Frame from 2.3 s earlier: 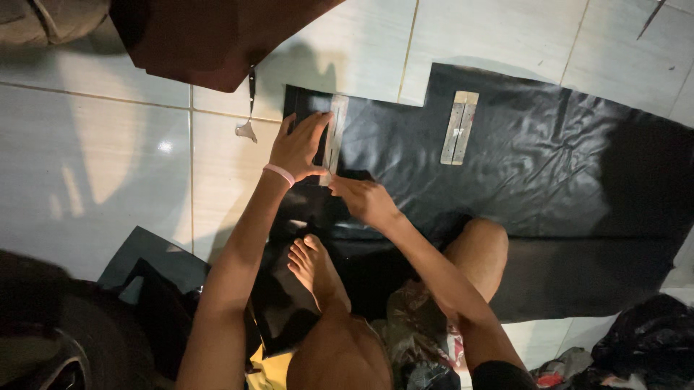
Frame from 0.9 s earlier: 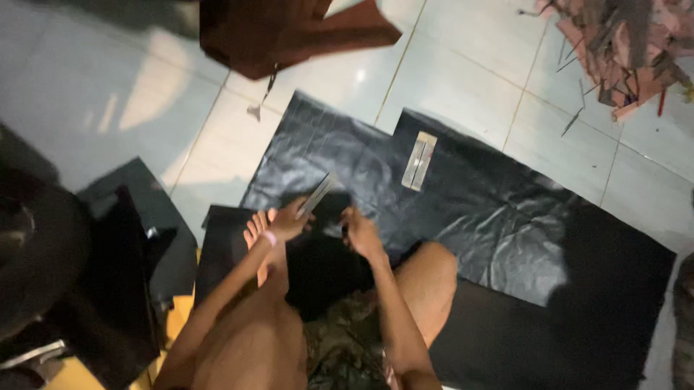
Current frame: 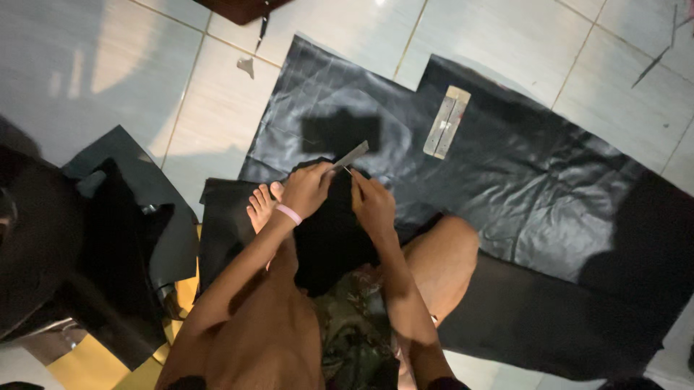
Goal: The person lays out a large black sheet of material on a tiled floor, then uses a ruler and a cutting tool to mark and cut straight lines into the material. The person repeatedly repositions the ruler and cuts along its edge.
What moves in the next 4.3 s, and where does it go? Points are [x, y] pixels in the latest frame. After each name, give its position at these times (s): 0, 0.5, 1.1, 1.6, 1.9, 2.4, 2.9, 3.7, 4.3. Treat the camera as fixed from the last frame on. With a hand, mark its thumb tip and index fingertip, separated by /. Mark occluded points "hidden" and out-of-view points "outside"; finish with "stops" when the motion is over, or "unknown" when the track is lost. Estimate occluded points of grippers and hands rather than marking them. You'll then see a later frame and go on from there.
thin pen-like marking tool: [349, 171] [349, 174] [356, 171] [348, 175] [348, 174] [353, 173] [362, 166] [351, 173] [369, 163]
right hand: [353, 181]/[353, 171] [359, 179]/[359, 171] [359, 179]/[355, 170] [360, 182]/[355, 170] [361, 179]/[358, 172] stops

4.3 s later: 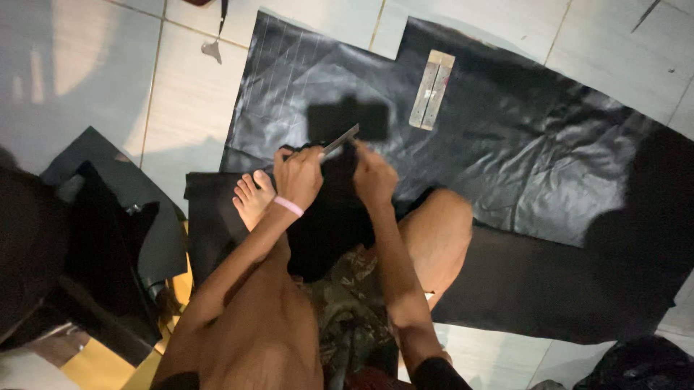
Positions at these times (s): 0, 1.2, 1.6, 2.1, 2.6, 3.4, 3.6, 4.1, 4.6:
narrow slotted metal ruler: [329, 148] [326, 146] [328, 144] [332, 145] [330, 147] [329, 145] [329, 148] [327, 148] [345, 150]
thin pen-like marking tool: [355, 142] [341, 150] [351, 140] [359, 137] [356, 141] [352, 141] [354, 141] [349, 143] [336, 145]
left hand: [315, 158]/[320, 152] [313, 159]/[318, 150] [311, 157]/[318, 148] [321, 153]/[324, 150] [320, 156]/[322, 153] [314, 158]/[321, 150] [313, 157]/[319, 151] [317, 156]/[320, 152] [339, 162]/[339, 154]

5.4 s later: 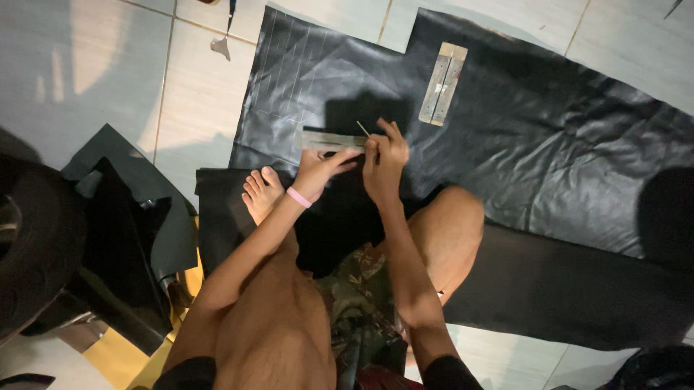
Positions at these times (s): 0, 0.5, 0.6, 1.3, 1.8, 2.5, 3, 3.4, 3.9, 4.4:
narrow slotted metal ruler: [336, 141] [359, 126] [359, 116] [360, 115] [365, 116] [369, 120] [362, 123] [371, 123] [366, 116] [371, 125]
thin pen-like marking tool: [364, 131] [394, 132] [359, 140] [347, 144] [347, 144] [348, 147] [365, 135] [353, 143] [347, 147] [345, 150]
left hand: [349, 151]/[350, 145] [327, 142]/[326, 136] [328, 139]/[326, 132] [328, 139]/[326, 134] [328, 139]/[326, 136] [331, 142]/[329, 138] [329, 142]/[330, 138] [329, 139]/[331, 133] stops
right hand: [373, 142]/[373, 139] [389, 142]/[386, 137] [371, 148]/[370, 144] [353, 152]/[353, 148] [353, 153]/[354, 150] [353, 153]/[355, 150] [362, 149]/[363, 154] [362, 150]/[360, 147] [350, 156]/[350, 150] [359, 154]/[355, 150]

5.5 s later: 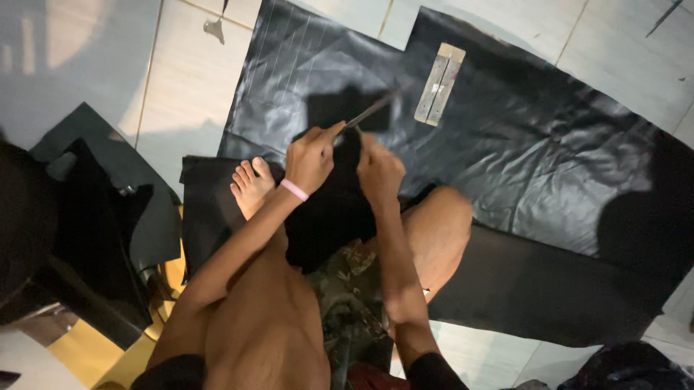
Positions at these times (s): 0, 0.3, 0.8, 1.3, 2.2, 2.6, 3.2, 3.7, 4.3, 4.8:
narrow slotted metal ruler: [361, 116] [367, 116] [358, 120] [349, 116] [349, 111] [347, 111] [340, 113] [342, 111] [346, 120] [346, 118]
thin pen-like marking tool: [360, 132] [368, 128] [366, 129] [351, 127] [352, 122] [332, 138] [327, 138] [340, 133] [331, 142] [335, 141]
left hand: [327, 141]/[339, 124] [327, 140]/[339, 124] [325, 141]/[338, 127] [316, 137]/[329, 120] [317, 141]/[328, 118] [317, 140]/[328, 118] [313, 140]/[324, 119] [312, 139]/[323, 121] stops
right hand: [359, 145]/[357, 141] [366, 142]/[361, 138] [362, 147]/[358, 141] [353, 140]/[349, 132] [353, 139]/[349, 129] [346, 143]/[340, 134] [344, 141]/[336, 134] [345, 140]/[340, 137] stops

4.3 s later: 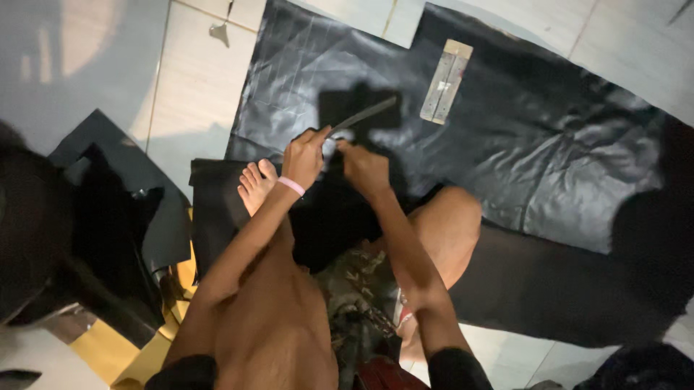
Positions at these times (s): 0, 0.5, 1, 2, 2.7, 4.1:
thin pen-like marking tool: [337, 142] [341, 141] [343, 140] [351, 138] [422, 119] [383, 125]
left hand: [319, 142]/[331, 125] [320, 141]/[332, 126] [322, 142]/[332, 128] [324, 145]/[333, 131] [330, 152]/[333, 142] [342, 142]/[342, 131]
right hand: [351, 144]/[345, 140] [353, 143]/[346, 139] [355, 143]/[347, 137] [357, 140]/[354, 135] [415, 122]/[404, 136] [354, 141]/[368, 142]

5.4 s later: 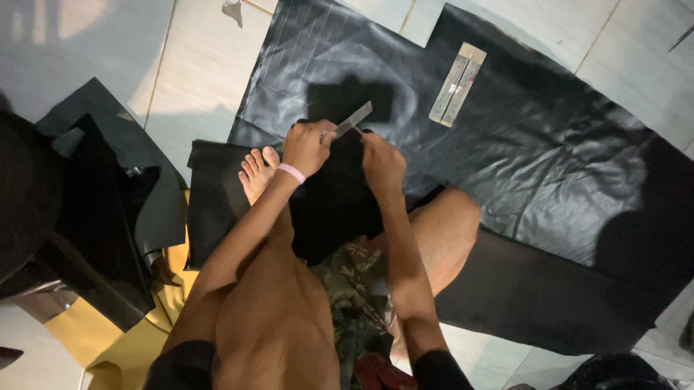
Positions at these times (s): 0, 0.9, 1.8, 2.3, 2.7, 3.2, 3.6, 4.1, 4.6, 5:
right hand: [368, 139]/[366, 138] [357, 145]/[353, 144] [361, 141]/[354, 138] stops

